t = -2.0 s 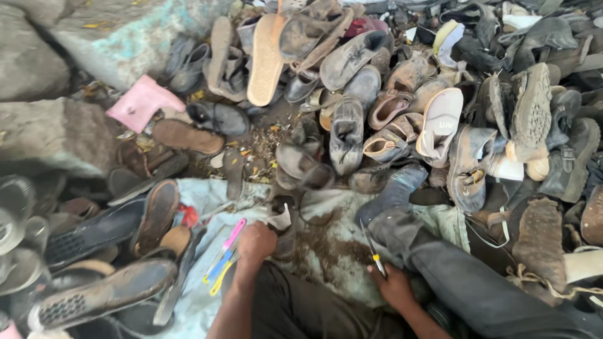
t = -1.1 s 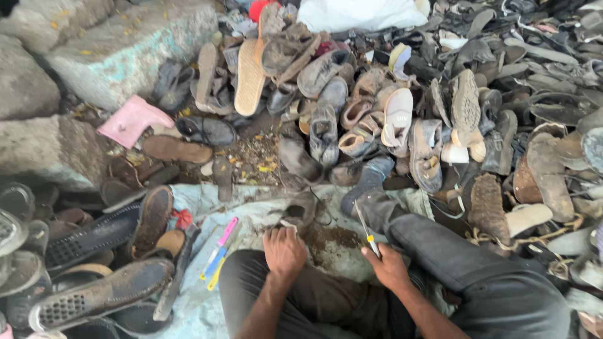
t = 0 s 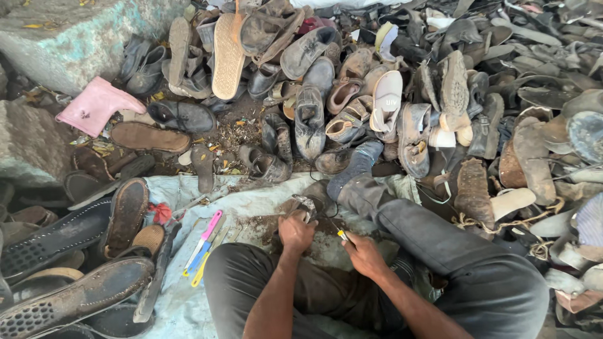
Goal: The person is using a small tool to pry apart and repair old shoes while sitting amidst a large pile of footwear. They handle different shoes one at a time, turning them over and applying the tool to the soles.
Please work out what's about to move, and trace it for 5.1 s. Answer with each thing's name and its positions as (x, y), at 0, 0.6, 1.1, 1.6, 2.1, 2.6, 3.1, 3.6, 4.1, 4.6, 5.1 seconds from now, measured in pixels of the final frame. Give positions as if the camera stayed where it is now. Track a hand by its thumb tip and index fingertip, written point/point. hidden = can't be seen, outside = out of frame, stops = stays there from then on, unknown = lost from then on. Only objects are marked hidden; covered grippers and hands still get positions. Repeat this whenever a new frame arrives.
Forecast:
yellow-handled knife: (341, 234) (320, 213) (322, 220) (317, 224) (315, 240) (306, 256) (318, 254) (344, 235) (335, 236) (330, 238) (332, 259)
left hand: (317, 221)/(307, 219) (315, 219)/(304, 220) (312, 216)/(304, 215) (308, 213)/(304, 207) (305, 211)/(299, 207) (305, 209)/(298, 207) (317, 237)/(310, 229) (337, 214)/(331, 217) (332, 220)/(323, 218) (320, 223)/(313, 228) (318, 225)/(313, 228)
right hand: (344, 242)/(345, 235) (327, 224)/(328, 214) (332, 235)/(333, 234) (324, 231)/(325, 240) (316, 239)/(317, 251) (311, 261)/(311, 268) (319, 257)/(321, 261) (343, 240)/(346, 245) (338, 244)/(339, 246) (334, 244)/(337, 248) (332, 263)/(331, 261)

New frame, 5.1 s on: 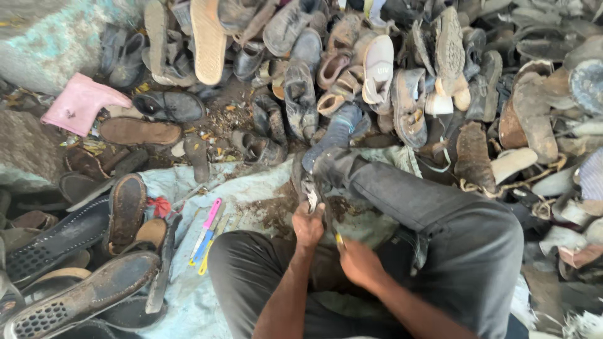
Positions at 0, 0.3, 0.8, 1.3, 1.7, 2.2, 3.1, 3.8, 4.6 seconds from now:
yellow-handled knife: (338, 237) (338, 230) (337, 240) (327, 257) (332, 234) (342, 212) (322, 232) (311, 253) (344, 235)
gray-brown shoe with pale lining: (307, 186) (313, 187) (319, 195) (322, 190) (324, 192) (308, 202) (290, 201) (283, 200) (321, 189)
left hand: (321, 205)/(317, 208) (326, 203)/(327, 203) (315, 191)/(317, 192) (320, 178)/(324, 180) (316, 214)/(321, 210) (324, 204)/(324, 197) (311, 194)/(305, 197) (290, 190)/(288, 183) (325, 211)/(319, 208)
right hand: (339, 241)/(338, 240) (344, 241)/(344, 239) (337, 247)/(336, 245) (318, 231)/(316, 231) (333, 238)/(328, 241) (340, 214)/(343, 215) (318, 234)/(318, 233) (311, 254)/(312, 253) (345, 242)/(346, 238)

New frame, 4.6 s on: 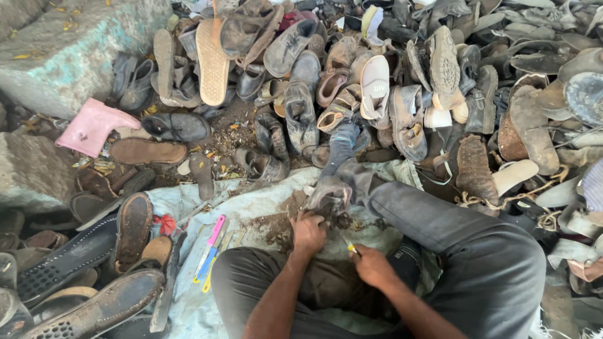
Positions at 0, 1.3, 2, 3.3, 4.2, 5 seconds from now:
yellow-handled knife: (350, 246) (332, 266) (321, 278) (319, 258) (337, 247) (337, 230)
gray-brown shoe with pale lining: (325, 201) (316, 203) (313, 217) (307, 218) (300, 210) (298, 204)
left hand: (329, 222)/(324, 220) (325, 222)/(325, 221) (301, 211)/(302, 212) (288, 224)/(281, 231) (308, 224)/(293, 213) (315, 250)/(301, 217)
right hand: (350, 253)/(351, 249) (330, 273)/(332, 281) (318, 279)/(318, 284) (323, 258)/(320, 254) (342, 257)/(340, 249) (344, 244)/(339, 230)

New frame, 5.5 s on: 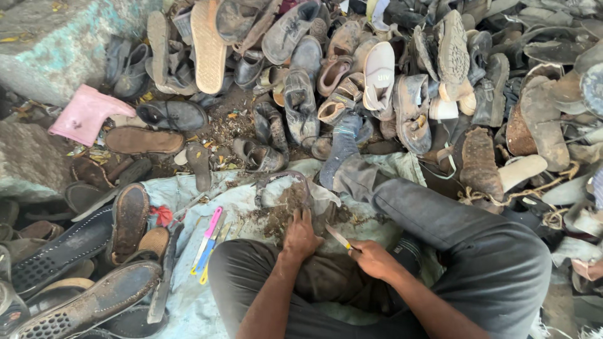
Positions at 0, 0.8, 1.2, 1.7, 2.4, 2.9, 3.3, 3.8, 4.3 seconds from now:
yellow-handled knife: (346, 244) (346, 246) (347, 246) (340, 239) (343, 225) (335, 233) (336, 227) (352, 218) (335, 220)
gray-brown shoe with pale lining: (300, 198) (301, 197) (324, 119) hidden hidden hidden hidden hidden hidden
dark shoe sole: hidden (316, 216) (316, 216) (322, 203) (207, 239) hidden hidden hidden hidden
small dusty dark shoe: (259, 154) (259, 154) (259, 154) (259, 154) (259, 154) (255, 152) (261, 163) (306, 196) (302, 194)
left hand: (323, 241)/(304, 208) (285, 226)/(286, 216) (407, 155)/(399, 152) (321, 202)/(304, 202) (160, 261)/(164, 250) (270, 147)/(265, 158) (274, 175)/(266, 178) (307, 225)/(305, 222) (314, 207)/(304, 214)
right hand: (349, 254)/(344, 244) (349, 253)/(346, 238) (342, 246)/(340, 234) (344, 246)/(341, 235) (345, 235)/(348, 220) (341, 245)/(342, 232) (339, 237)/(340, 225) (351, 230)/(356, 215) (340, 231)/(338, 213)

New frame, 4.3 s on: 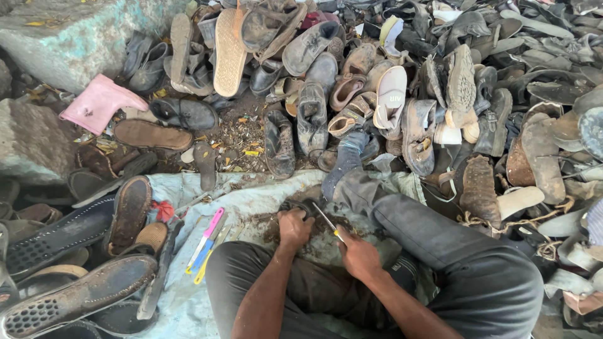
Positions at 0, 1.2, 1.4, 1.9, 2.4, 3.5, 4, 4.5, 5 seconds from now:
yellow-handled knife: (334, 231) (324, 230) (326, 234) (320, 242) (315, 239) (315, 262) (339, 260) (346, 271) (345, 253)
small dusty dark shoe: (303, 202) (301, 203) (304, 205) (300, 206) (300, 206) (304, 212) (319, 222) (326, 222) (335, 218)
left hand: (315, 217)/(305, 222) (313, 217)/(305, 216) (314, 220)/(308, 220) (309, 213)/(304, 216) (308, 215)/(306, 215) (317, 238)/(311, 232) (338, 231)/(329, 230) (342, 223)/(334, 233) (344, 213)/(343, 214)
right hand: (338, 242)/(338, 224) (326, 241)/(325, 228) (327, 239)/(325, 230) (320, 244)/(315, 242) (312, 244)/(309, 246) (312, 266)/(310, 267) (340, 265)/(340, 264) (343, 274)/(347, 264) (341, 265)/(345, 260)

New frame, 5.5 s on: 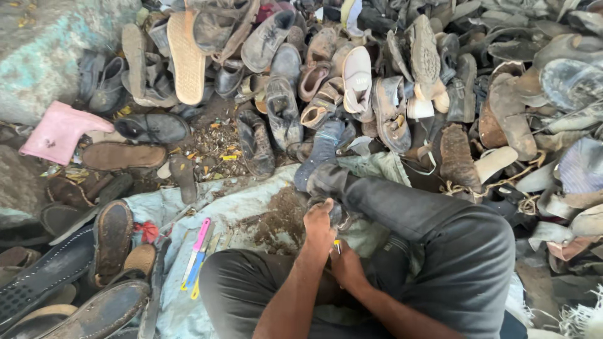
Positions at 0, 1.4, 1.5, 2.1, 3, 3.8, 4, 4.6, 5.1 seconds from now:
yellow-handled knife: (337, 245) (342, 228) (342, 224) (329, 225) (323, 246) (335, 252) (338, 240) (339, 256) (338, 261)
small dusty dark shoe: (326, 208) (305, 209) (304, 208) (307, 208) (300, 209) (308, 208) (314, 205) (320, 207) (321, 217)
left hand: (339, 214)/(336, 195) (318, 207)/(313, 206) (317, 207)/(313, 206) (316, 211)/(311, 211) (305, 209)/(302, 212) (314, 229)/(311, 228) (326, 223)/(322, 223) (329, 224)/(329, 219) (319, 218)/(323, 217)
right hand: (334, 250)/(334, 250) (340, 238)/(343, 235) (339, 228)/(341, 225) (336, 239)/(335, 233) (330, 260)/(329, 252) (337, 260)/(337, 252) (338, 244)/(337, 240) (340, 270)/(341, 267) (337, 276)/(340, 267)

